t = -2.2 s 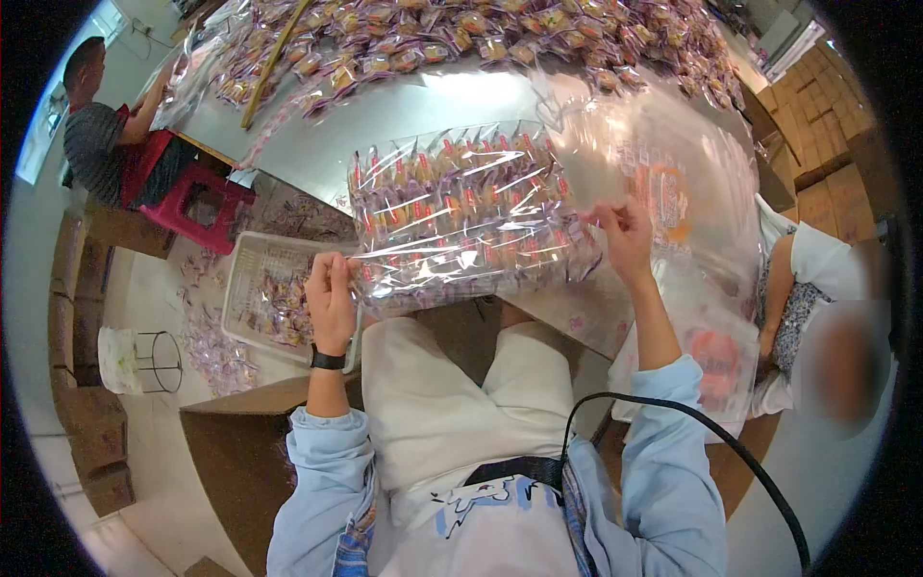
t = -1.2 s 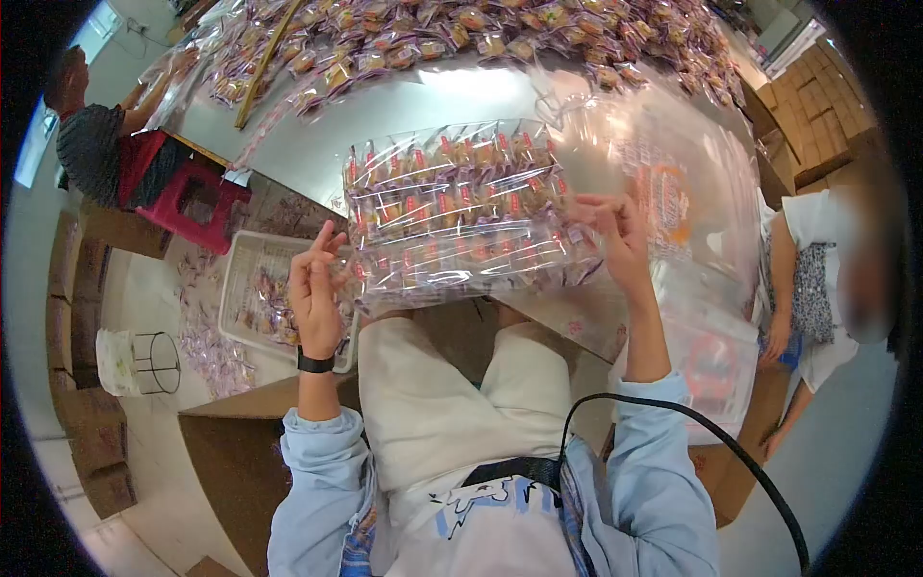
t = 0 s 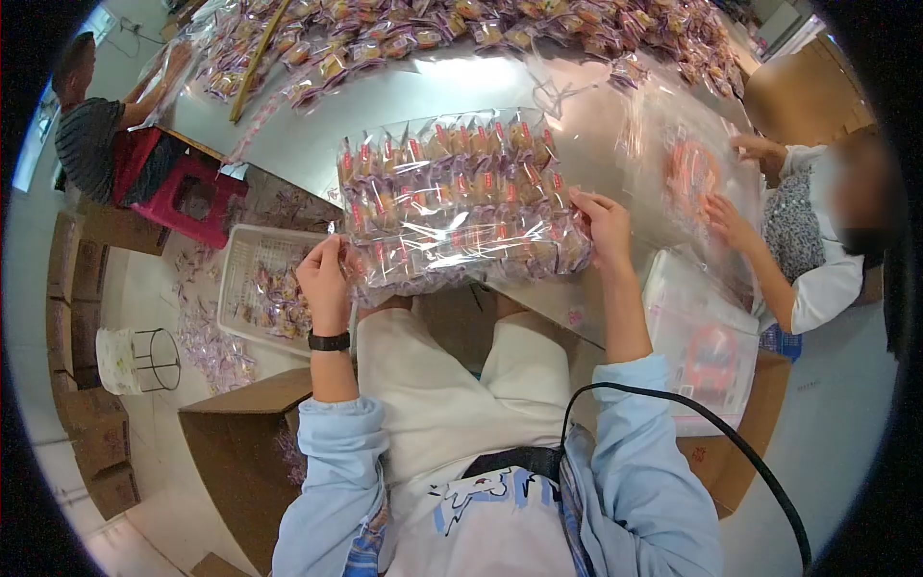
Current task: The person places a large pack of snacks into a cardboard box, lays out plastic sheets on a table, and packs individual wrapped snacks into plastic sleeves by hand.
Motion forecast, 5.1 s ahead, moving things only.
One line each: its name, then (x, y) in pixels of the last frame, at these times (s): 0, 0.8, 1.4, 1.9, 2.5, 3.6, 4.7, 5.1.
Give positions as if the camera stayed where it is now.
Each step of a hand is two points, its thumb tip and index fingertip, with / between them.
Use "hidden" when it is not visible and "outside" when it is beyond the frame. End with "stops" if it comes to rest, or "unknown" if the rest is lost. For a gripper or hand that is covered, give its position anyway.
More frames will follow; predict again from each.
left hand: (332, 237)/(344, 238) (346, 232)/(344, 225) (396, 227)/(366, 239) (352, 248)/(350, 227) (362, 257)/(359, 236) (415, 247)/(392, 200) (365, 256)/(346, 234) (370, 253)/(351, 228)
right hand: (574, 192)/(571, 199) (578, 194)/(572, 205) (565, 202)/(564, 213) (594, 225)/(594, 209) (580, 195)/(578, 192) (562, 215)/(556, 185) (589, 213)/(590, 200) (578, 197)/(573, 201)

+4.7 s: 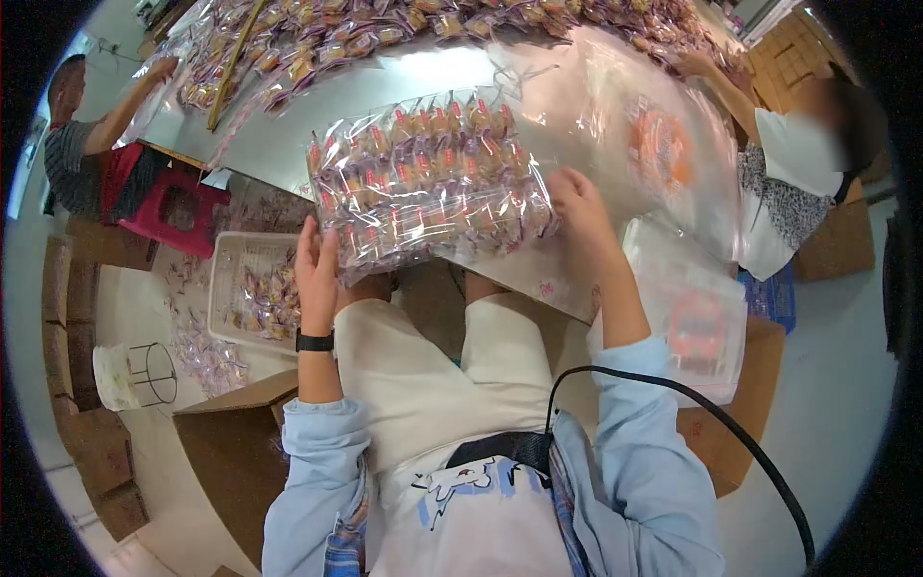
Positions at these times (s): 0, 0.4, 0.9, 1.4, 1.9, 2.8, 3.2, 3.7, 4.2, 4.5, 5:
large clear pack of wrapped snacks: (428, 182) (425, 177) (425, 181) (420, 176) (412, 187) (368, 241) (244, 285) (246, 442) (183, 492) (222, 498) (223, 494)
left hand: (332, 236)/(315, 220) (337, 233)/(320, 214) (337, 237)/(338, 220) (320, 228)/(328, 210) (333, 262)/(300, 231) (346, 286)/(336, 268) (235, 357)/(230, 321) (184, 476)/(211, 447) (186, 543)/(176, 516) (233, 533)/(227, 523) (257, 501)/(250, 514)
right hand: (553, 180)/(554, 170) (539, 166)/(535, 170) (529, 173)/(526, 176) (533, 184)/(522, 167) (504, 246)/(536, 188) (452, 218)/(485, 166) (355, 366)/(316, 274) (301, 372)/(288, 401) (172, 412)/(141, 413) (322, 361)/(309, 353) (342, 389)/(321, 359)

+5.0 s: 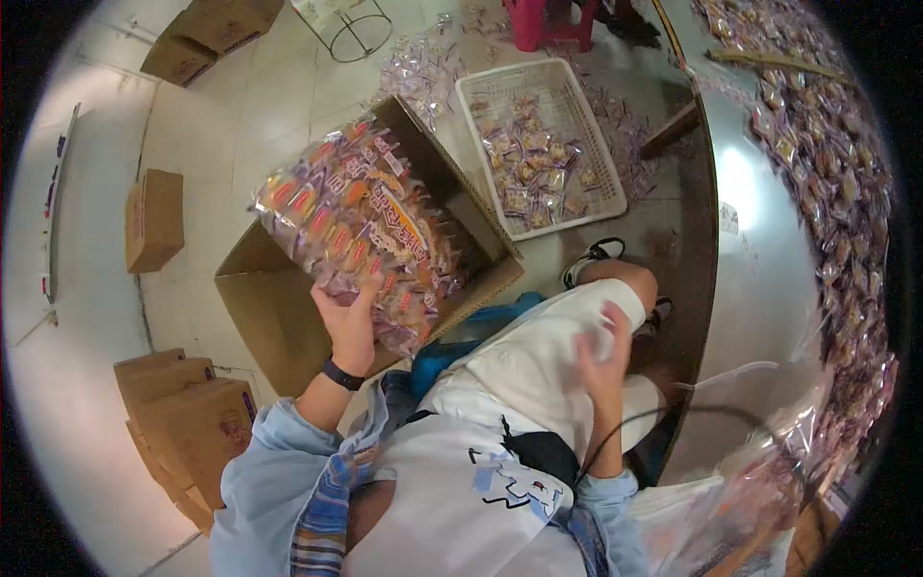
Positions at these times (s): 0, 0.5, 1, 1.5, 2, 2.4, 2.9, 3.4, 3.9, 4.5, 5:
large clear pack of wrapped snacks: (358, 231) (379, 228) (421, 197) (436, 212) (443, 210) (451, 210) (461, 203) (457, 212) stops
large clear pack of purple-wrapped snacks: hidden hidden hidden (407, 230) (407, 230) (407, 230) (407, 230) (405, 226) (436, 224) (423, 231) (415, 234)
left hand: (375, 279)/(337, 265) (360, 219)/(342, 214) (456, 219)/(416, 216) (477, 244)/(477, 221) (488, 235)/(480, 216) (491, 244)/(491, 222) (497, 228)/(464, 230) (433, 230)/(404, 234) (443, 243)/(423, 251) (448, 249)/(419, 250) (447, 286)/(436, 270)
right hand: (579, 337)/(604, 306) (486, 303)/(482, 291) (493, 310)/(487, 288) (486, 317)/(478, 299) (486, 315)/(479, 298) (485, 316)/(478, 299) (492, 319)/(485, 302) (491, 308)/(486, 296) (495, 316)/(486, 301) (498, 311)/(490, 299) (522, 351)/(522, 314)

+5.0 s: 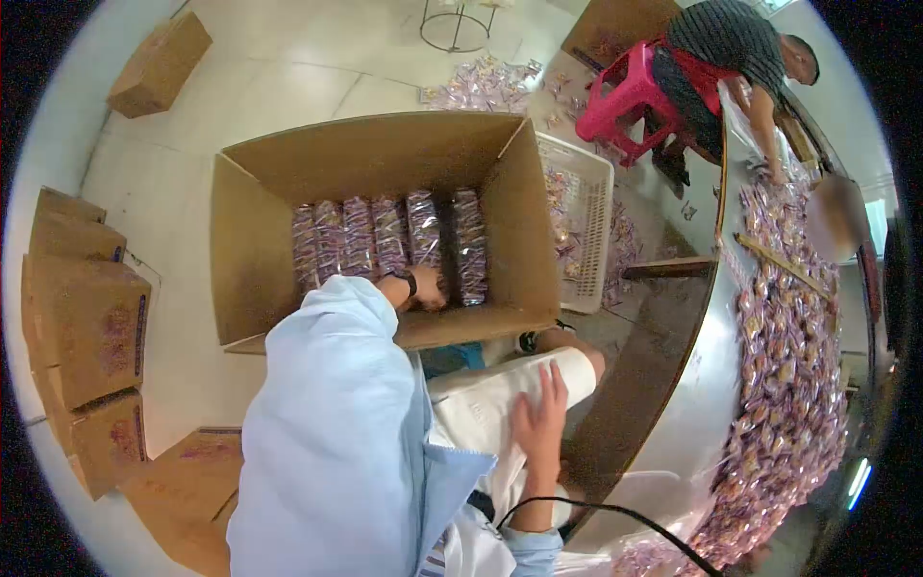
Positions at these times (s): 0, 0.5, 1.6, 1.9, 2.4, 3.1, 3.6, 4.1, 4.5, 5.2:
large clear pack of purple-wrapped snacks: (425, 239) (445, 300) hidden hidden hidden hidden hidden hidden hidden hidden
empty clear printed plastic bag: hidden hidden outside outside outside outside outside outside outside (663, 489)
left hand: (439, 305)/(430, 284) (348, 249)/(350, 244) (540, 500)/(561, 487) (535, 509)/(552, 497) (561, 536)/(567, 535) outside outside outside (644, 530)/(674, 501) (676, 415)/(668, 416)
right hand: (522, 399)/(540, 367) (644, 490)/(661, 484) (603, 545)/(626, 552) outside outside outside outside unknown

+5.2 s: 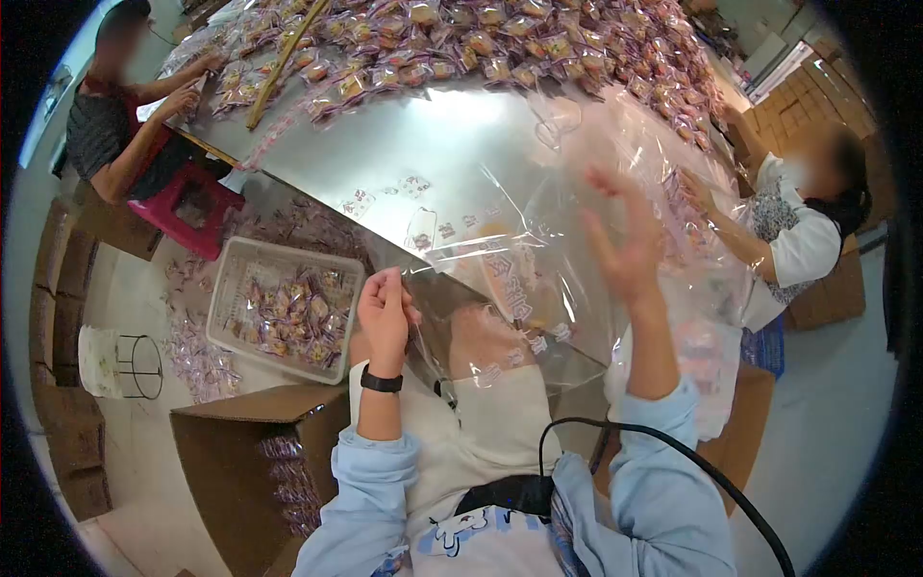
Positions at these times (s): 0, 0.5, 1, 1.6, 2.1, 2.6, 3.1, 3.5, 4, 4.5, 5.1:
empty clear printed plastic bag: (505, 281) (498, 248) (533, 242) (536, 215) (531, 213) (519, 184) (482, 153) (458, 127) stops
left hand: (391, 270)/(399, 275) (425, 255)/(390, 213) (493, 285)/(466, 231) (510, 255)/(512, 207) (535, 272)/(521, 234) (522, 236)/(524, 218) (470, 200)/(452, 174) stops
right hand: (574, 223)/(579, 179) (538, 281)/(561, 249) (542, 274)/(570, 244) (554, 257)/(571, 232) (561, 262)/(573, 235) (536, 248)/(536, 222) (532, 120)/(544, 93) (506, 60)/(516, 40) (470, 83)/(497, 56) (479, 60)/(468, 29) (473, 56)/(482, 37)

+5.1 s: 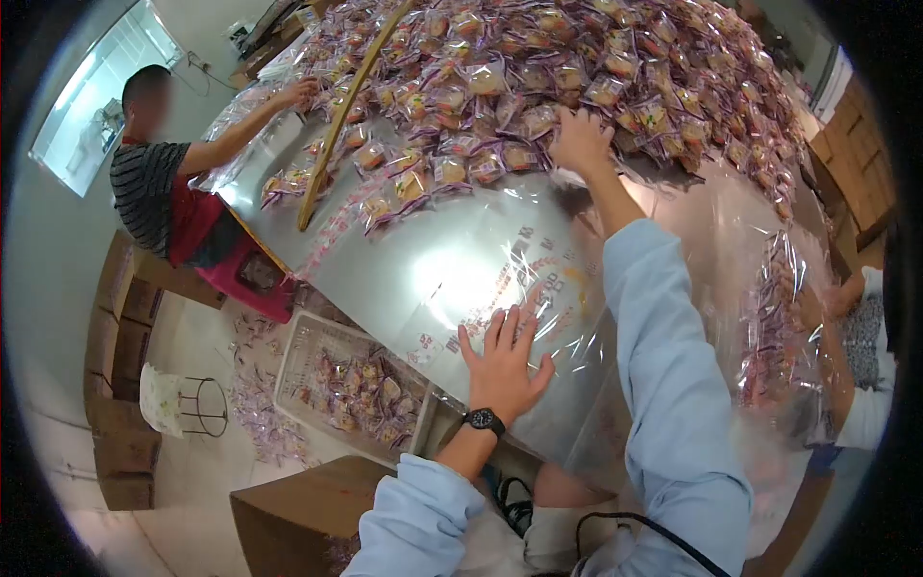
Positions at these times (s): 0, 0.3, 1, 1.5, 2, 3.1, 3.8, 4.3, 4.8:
empty clear printed plastic bag: (531, 300) (531, 300) (531, 300) (531, 300) (550, 320) (617, 388) (596, 413) stops
small wrapped yellow snack: hidden (617, 101) (620, 230) (620, 230) (643, 118) (745, 356) (618, 508) (620, 519) (600, 523)
handful of purple-wrapped snacks: hidden hidden hidden (702, 280) (702, 280) (738, 424) (700, 539) (640, 557) (640, 548)
left hand: (545, 356)/(530, 318) (545, 358)/(531, 320) (541, 356)/(531, 315) (542, 356)/(529, 319) (542, 355)/(531, 319) (625, 450)/(615, 409) (598, 521)/(602, 498) (599, 544)/(595, 530) (598, 533)/(588, 495)
right hand: (556, 141)/(564, 113) (631, 62)/(635, 56) (645, 181)/(639, 149) (666, 146)/(660, 124) (644, 119)/(655, 93) (738, 363)/(726, 342) (715, 513)/(714, 481) (632, 533)/(638, 508) (635, 529)/(648, 500)

